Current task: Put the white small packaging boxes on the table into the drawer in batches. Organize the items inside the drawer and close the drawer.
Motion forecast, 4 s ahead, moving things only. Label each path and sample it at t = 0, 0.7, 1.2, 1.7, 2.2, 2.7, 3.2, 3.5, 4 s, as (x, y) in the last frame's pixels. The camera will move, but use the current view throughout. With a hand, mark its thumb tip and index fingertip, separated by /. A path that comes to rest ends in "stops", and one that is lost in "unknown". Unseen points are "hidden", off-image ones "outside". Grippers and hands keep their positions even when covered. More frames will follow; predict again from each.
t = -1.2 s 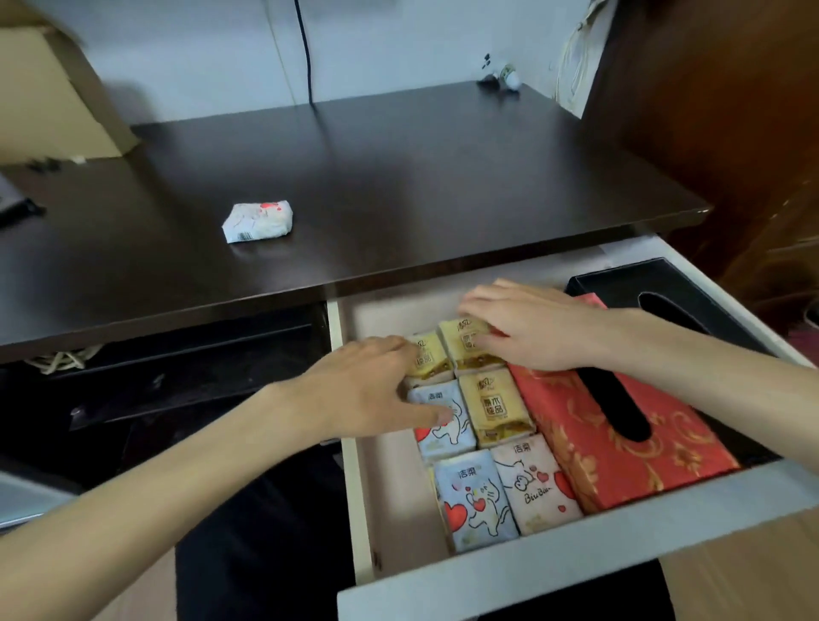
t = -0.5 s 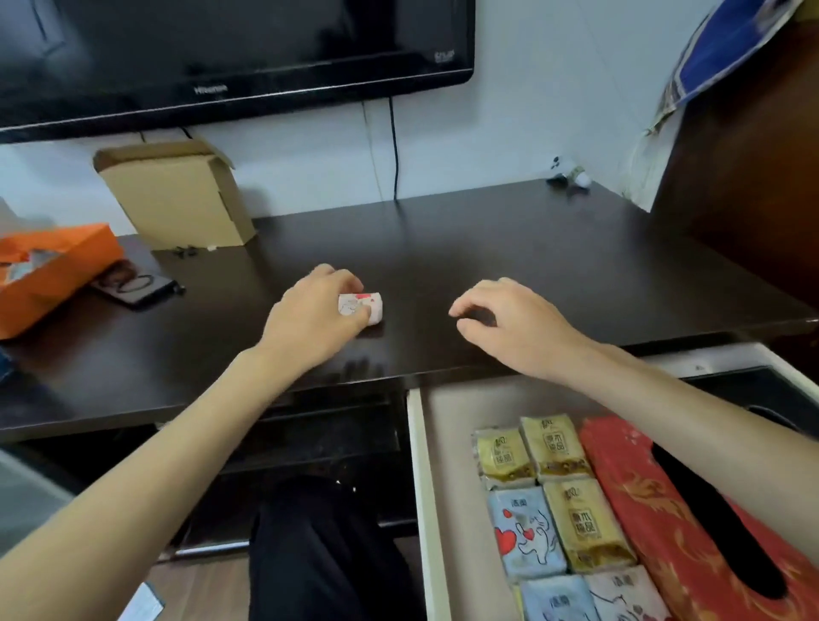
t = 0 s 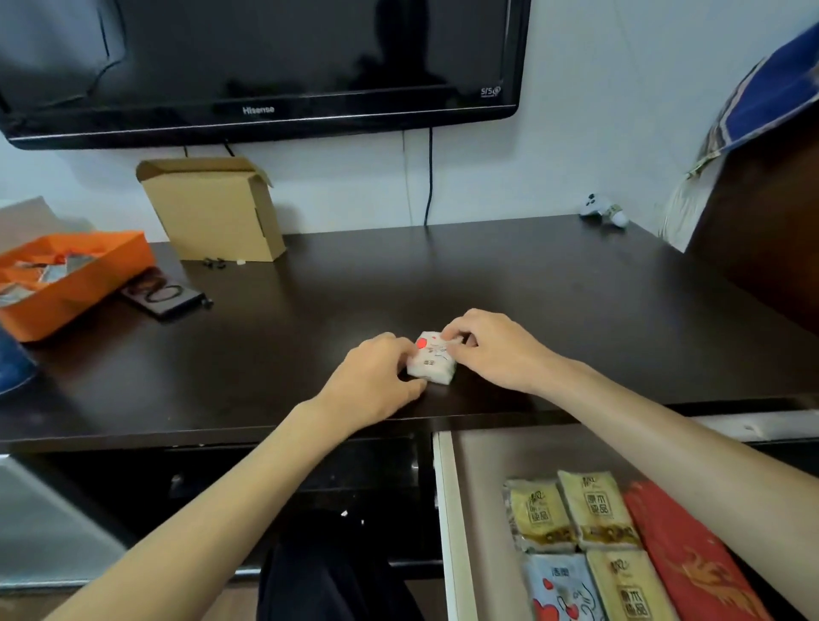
small white tissue pack with red hearts: (433, 357) (493, 376) (549, 420) (602, 508) (630, 549) (630, 549) (630, 549) hidden hidden
drawer with silver-edged front: (640, 544) (640, 544) (640, 544) (640, 544) (640, 544) outside (708, 546) (682, 511) (646, 472)
left hand: (424, 383)/(419, 357) (458, 364)/(475, 352) (483, 427)/(500, 419) outside outside outside outside/(560, 565) (517, 582)/(496, 535) (478, 526)/(437, 513)
right hand: (453, 341)/(441, 340) (510, 375)/(495, 358) (559, 455)/(540, 383) (611, 536)/(587, 456) (718, 604)/(682, 542) outside (789, 616)/(779, 569) outside (767, 503)/outside

